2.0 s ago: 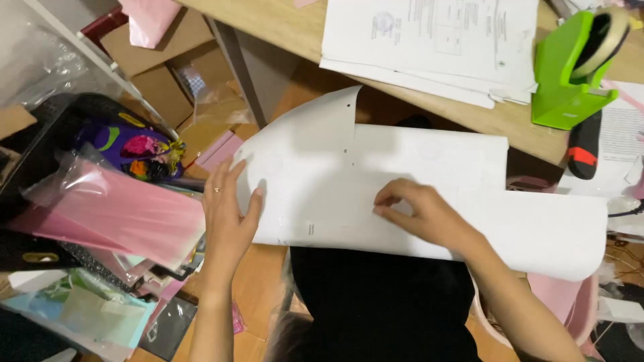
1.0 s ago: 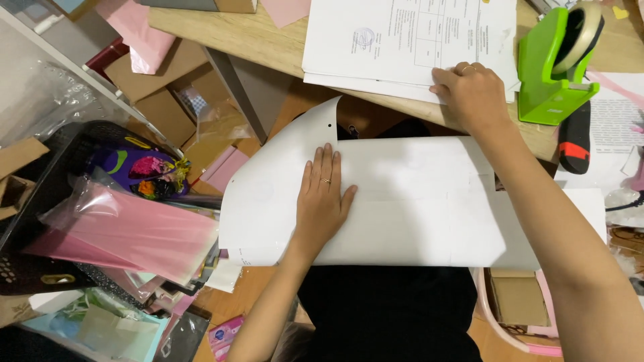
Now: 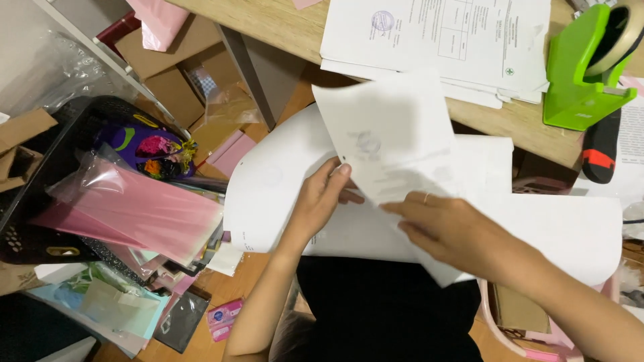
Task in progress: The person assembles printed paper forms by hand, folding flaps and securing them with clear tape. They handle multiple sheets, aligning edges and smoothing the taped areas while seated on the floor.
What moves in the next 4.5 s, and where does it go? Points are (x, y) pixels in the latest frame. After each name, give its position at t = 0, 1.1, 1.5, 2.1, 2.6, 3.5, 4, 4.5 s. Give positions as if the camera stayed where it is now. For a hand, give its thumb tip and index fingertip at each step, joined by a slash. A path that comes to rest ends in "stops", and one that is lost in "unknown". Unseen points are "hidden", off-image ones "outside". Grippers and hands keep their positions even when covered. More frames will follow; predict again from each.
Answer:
large white sheet of taped-together papers: (468, 191) (468, 191) (468, 191) (468, 191) (409, 248) (407, 246) (407, 246) (407, 211)
printed paper form with punched holes: (397, 161) (323, 202) (394, 208) (384, 193) (407, 172) (407, 170) (409, 169) (414, 166)
left hand: (348, 166)/(359, 164) (282, 151)/(255, 103) (417, 171)/(396, 97) (341, 178)/(350, 156) (345, 194)/(353, 167) (348, 200)/(351, 168) (352, 206)/(352, 169) (354, 205)/(355, 167)
right hand: (403, 226)/(382, 205) (402, 200)/(373, 178) (479, 187)/(411, 164) (419, 197)/(403, 194) (455, 163)/(450, 164) (469, 168)/(470, 149) (472, 174)/(471, 157) unknown

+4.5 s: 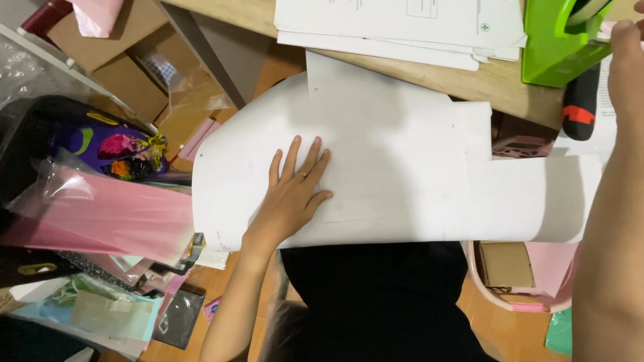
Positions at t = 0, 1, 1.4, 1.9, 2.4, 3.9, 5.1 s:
large white sheet of taped-together papers: (387, 191) (386, 190) (382, 196) (376, 199) (369, 219) (360, 177) (381, 176)
piece of clear tape: hidden (613, 56) (577, 73) (533, 94) (313, 180) (311, 178) (314, 186)
left hand: (331, 192)/(327, 151) (330, 193)/(329, 153) (331, 193)/(329, 153) (337, 205)/(313, 140) (333, 206)/(311, 144) (331, 208)/(319, 174) (411, 214)/(422, 183)

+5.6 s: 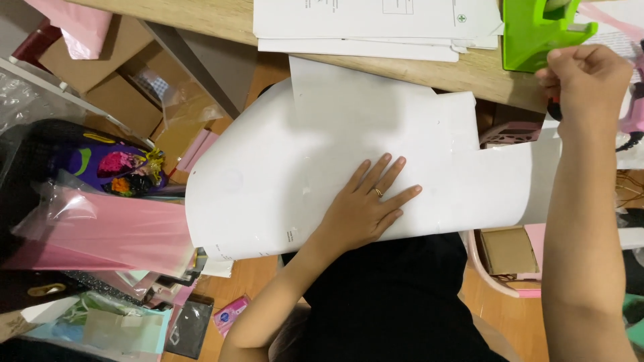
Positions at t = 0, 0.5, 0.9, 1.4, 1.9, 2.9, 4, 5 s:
large white sheet of taped-together papers: (367, 173) (368, 172) (367, 171) (365, 174) (368, 177) (368, 172) (312, 187) (302, 189)
printed paper form with punched holes: (372, 133) (372, 128) (370, 131) (367, 129) (368, 129) (364, 134) (301, 141) (294, 154)
piece of clear tape: hidden hidden (592, 28) (428, 184) (394, 210) (438, 220) hidden hidden
left hand: (403, 208)/(420, 187) (413, 239)/(421, 187) (414, 240)/(419, 188) (376, 200)/(392, 163) (368, 209)/(389, 160) (394, 210)/(395, 170) (369, 153)/(354, 117) (362, 141)/(347, 109)
right hand: (554, 53)/(561, 59) (570, 49)/(575, 58) (586, 57)/(586, 59) (439, 185)/(434, 186) (398, 216)/(400, 214) (441, 194)/(450, 180) (400, 157)/(405, 139) (418, 43)/(418, 20)

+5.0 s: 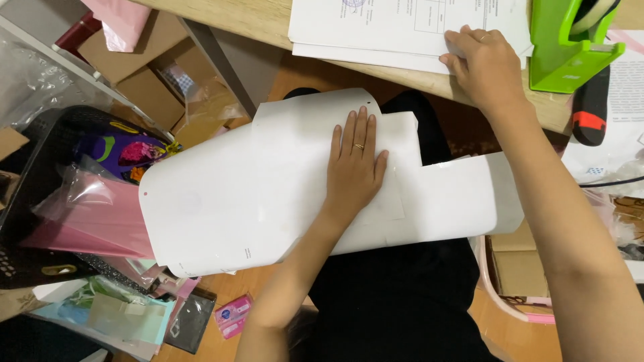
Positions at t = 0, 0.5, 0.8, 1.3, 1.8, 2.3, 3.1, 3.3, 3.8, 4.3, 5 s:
large white sheet of taped-together papers: (322, 191) (322, 192) (322, 192) (322, 192) (321, 192) (321, 191) (321, 191) (321, 191) (303, 195) (238, 198) (287, 192)
printed paper form with punched holes: (317, 156) (318, 158) (318, 156) (317, 156) (317, 156) (316, 155) (317, 155) (316, 155) (292, 162) (266, 125) (282, 157)
printed paper form with punched holes: (408, 22) (410, 16) (411, 12) outside (408, 16) (409, 18) (436, 13) outside (397, 68) (403, 215) (413, 160)
printed paper form with green cross logo: hidden hidden hidden hidden hidden hidden (403, 38) (416, 30) stops
left hand: (385, 149)/(373, 117) (385, 149)/(373, 117) (385, 149)/(373, 117) (385, 149)/(373, 117) (384, 150)/(372, 117) (384, 149)/(372, 117) (384, 149)/(372, 117) (384, 149)/(372, 117) (337, 132)/(341, 110) (294, 129)/(300, 112) (314, 131)/(305, 102)
right hand: (447, 59)/(448, 37) (455, 46)/(453, 37) (464, 44)/(463, 42) (486, 29)/(484, 22) (468, 49)/(466, 50) (464, 58)/(466, 62) (456, 52)/(464, 46) (504, 6)/(500, 5) (503, 83)/(517, 44) (466, 186)/(445, 162) (475, 149)/(471, 127)

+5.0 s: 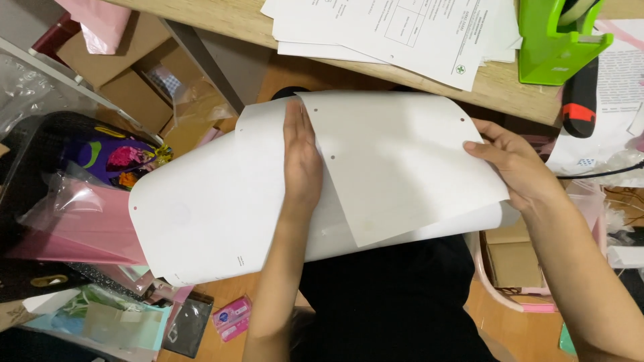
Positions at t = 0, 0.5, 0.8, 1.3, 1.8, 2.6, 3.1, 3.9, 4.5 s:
large white sheet of taped-together papers: (277, 196) (308, 188) stops
printed paper form with punched holes: (270, 161) (293, 158) (293, 158) (293, 157) (294, 157) (297, 159) (294, 161) (296, 160) (293, 155)
printed paper form with punched holes: (402, 161) (433, 158) (429, 152) (432, 152) (435, 151) stops
piece of clear tape: hidden hidden hidden hidden hidden hidden (624, 28) (573, 96) (372, 138)
left hand: (301, 133)/(291, 104) (380, 155)/(376, 125) (394, 168)/(379, 121) (392, 166)/(384, 127) (387, 164)/(383, 139) (395, 171)/(364, 116) (395, 172)/(364, 117) (397, 175)/(365, 119) (391, 174)/(362, 119)
right hand: (466, 146)/(460, 124) (497, 144)/(496, 118) (491, 137)/(494, 117) (491, 136)/(493, 119) (520, 123)/(521, 109) (593, 15)/outside outside (575, 85)/(581, 86) (374, 138)/(375, 140)

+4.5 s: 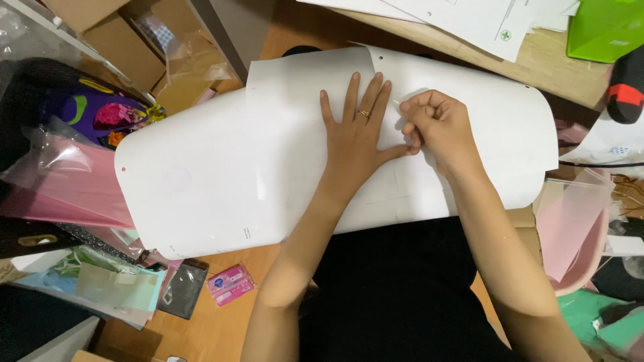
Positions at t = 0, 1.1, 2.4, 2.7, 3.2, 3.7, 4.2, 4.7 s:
large white sheet of taped-together papers: (320, 156) (314, 156) (333, 163) (333, 164) (330, 162) stops
printed paper form with punched holes: (307, 121) (300, 120) (320, 125) stops
printed paper form with punched holes: (471, 123) (465, 125) (466, 136) (466, 136) (466, 131) (466, 132) (463, 129) (460, 131)
piece of clear tape: (399, 107) (383, 121) hidden (391, 113) hidden hidden hidden hidden
piece of clear tape: hidden hidden hidden hidden hidden outside (640, 29) (608, 72)
left hand: (413, 149)/(388, 84) (377, 105)/(386, 85) (423, 153)/(423, 108) (433, 166)/(442, 123) (460, 203)/(478, 160) (462, 201)/(479, 159) (461, 202)/(478, 159) (457, 203)/(476, 160)
right hand: (400, 107)/(401, 110) (387, 116)/(391, 124) (413, 197)/(410, 193) (589, 92)/(592, 74) outside outside (625, 34)/(636, 41) outside

